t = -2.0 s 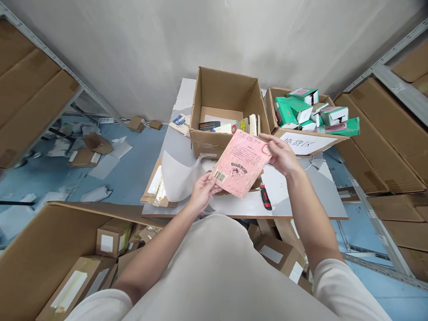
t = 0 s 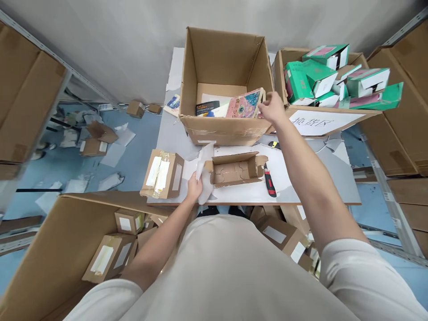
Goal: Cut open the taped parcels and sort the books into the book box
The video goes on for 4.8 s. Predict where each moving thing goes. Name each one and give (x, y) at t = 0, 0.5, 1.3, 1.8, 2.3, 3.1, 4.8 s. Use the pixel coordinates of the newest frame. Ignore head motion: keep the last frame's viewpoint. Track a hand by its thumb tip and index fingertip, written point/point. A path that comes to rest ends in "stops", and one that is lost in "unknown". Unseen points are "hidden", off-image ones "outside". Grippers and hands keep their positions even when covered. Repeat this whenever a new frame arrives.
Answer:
white foam wrapping sheet: (203, 174) (206, 184) (212, 176) (280, 207) (303, 218) stops
empty opened cardboard parcel: (235, 169) (233, 167) (249, 173) (350, 290) (365, 314) hidden hidden
small taped cardboard parcel: (163, 174) (163, 174) (163, 174) (163, 174) (162, 174) (160, 175) (237, 173)
left hand: (200, 176)/(202, 175) (212, 187)/(213, 185) (226, 189)/(225, 182) (313, 261)/(314, 246) (330, 281)/(333, 274) (155, 196)/(149, 195) (223, 187)/(220, 179)
right hand: (256, 103)/(261, 96) (252, 178)/(249, 174) (260, 204)/(265, 192) unknown

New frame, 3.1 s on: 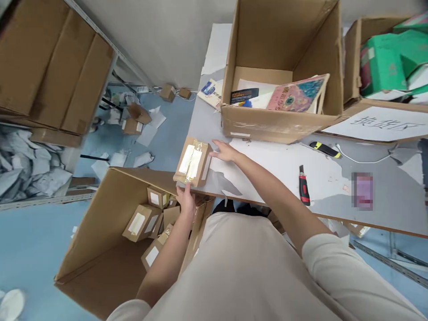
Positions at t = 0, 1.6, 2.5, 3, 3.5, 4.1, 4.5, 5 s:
small taped cardboard parcel: (193, 162) (270, 172) (264, 173) (267, 172) (269, 171) (267, 167) (269, 169) (265, 177)
left hand: (188, 182)/(181, 180) (253, 184)/(250, 175) (241, 175)/(242, 172) (245, 181)/(246, 178) (249, 165)/(245, 175) (245, 180)/(241, 167) (248, 176)/(247, 173) (247, 168)/(244, 177)
right hand: (210, 156)/(210, 143) (285, 190)/(285, 177) (290, 185)/(286, 178) (285, 189)/(282, 185) (291, 172)/(288, 179) (287, 189)/(290, 173) (288, 183)/(287, 177) (285, 177)/(284, 183)

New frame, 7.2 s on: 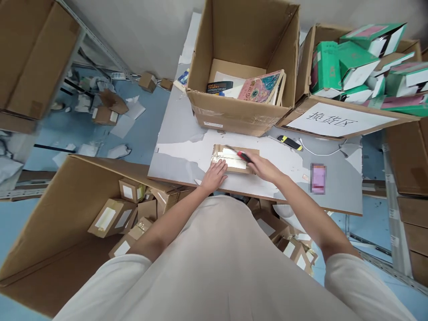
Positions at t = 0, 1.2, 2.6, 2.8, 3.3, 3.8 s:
red and black utility knife: (242, 156) (235, 157) (278, 177) (280, 178) (272, 181) (271, 182)
left hand: (226, 177)/(229, 166) (224, 177)/(228, 167) (219, 172)/(228, 167) (219, 173)/(228, 166) (232, 178)/(233, 148) (231, 175)/(232, 149)
right hand: (251, 165)/(244, 152) (240, 165)/(224, 159) (287, 182)/(267, 171) (294, 186)/(272, 174) (266, 186)/(271, 174) (267, 191)/(265, 177)

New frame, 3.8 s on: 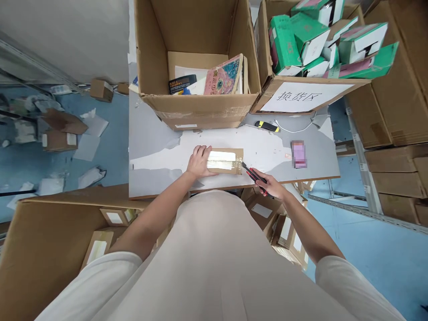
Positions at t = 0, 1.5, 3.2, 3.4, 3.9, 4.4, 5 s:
small taped cardboard parcel: (222, 160) (214, 155) (212, 158) (215, 165) (217, 165) (217, 163) (218, 167)
red and black utility knife: (254, 176) (244, 164) (241, 161) (246, 159) (244, 156) (244, 165) (242, 151)
left hand: (218, 173)/(212, 147) (198, 149)/(192, 148) (202, 178)/(190, 162) (199, 172)/(196, 171) (198, 166)/(199, 168) (204, 181)/(202, 175) (207, 177)/(195, 164)
right hand: (255, 181)/(251, 167) (243, 164)/(243, 163) (236, 170)/(239, 163) (237, 166)/(242, 164) (238, 162)/(241, 160) (237, 177)/(243, 174) (238, 160)/(243, 161)

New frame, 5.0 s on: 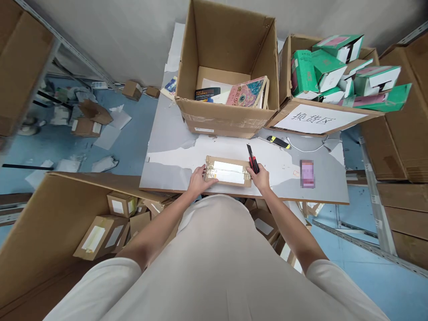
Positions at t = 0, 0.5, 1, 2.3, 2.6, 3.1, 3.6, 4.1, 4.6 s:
red and black utility knife: (253, 160) (228, 167) (226, 168) (266, 179) (264, 182) (262, 172) (259, 178) (268, 193) (245, 164)
left hand: (217, 180)/(207, 165) (222, 190)/(223, 183) (217, 182)/(223, 178) (225, 186)/(225, 160) (226, 186)/(225, 156) (225, 182)/(224, 153) (225, 182)/(224, 152) (228, 179)/(219, 151) (218, 179)/(214, 167)
right hand: (248, 168)/(252, 170) (236, 175)/(230, 165) (237, 171)/(221, 167) (270, 187)/(268, 176) (267, 189)/(265, 177) (267, 182)/(262, 170) (266, 190)/(260, 178) (268, 199)/(268, 186) (242, 166)/(240, 162)

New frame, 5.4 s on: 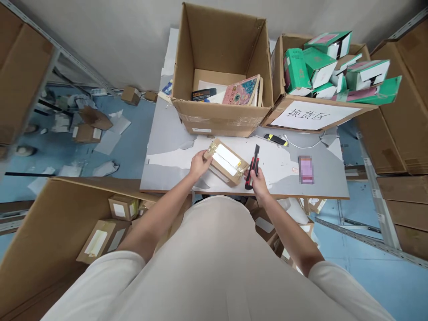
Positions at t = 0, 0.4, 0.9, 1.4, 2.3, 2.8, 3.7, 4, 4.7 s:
red and black utility knife: (253, 167) (252, 153) (253, 166) (246, 169) (255, 169) (253, 167) stops
left hand: (211, 159)/(209, 153) (211, 171)/(199, 156) (220, 176)/(214, 149) (221, 174)/(214, 150) (216, 178)/(219, 167) (216, 185)/(218, 173) (207, 171)/(206, 148) (218, 169)/(222, 167) (211, 176)/(205, 153)
right hand: (251, 169)/(251, 168) (251, 156)/(249, 153) (256, 176)/(256, 163) (253, 186)/(249, 172) (254, 179)/(258, 170) (235, 153)/(232, 150) (240, 172)/(232, 169) (242, 182)/(230, 178) (237, 186)/(231, 178)

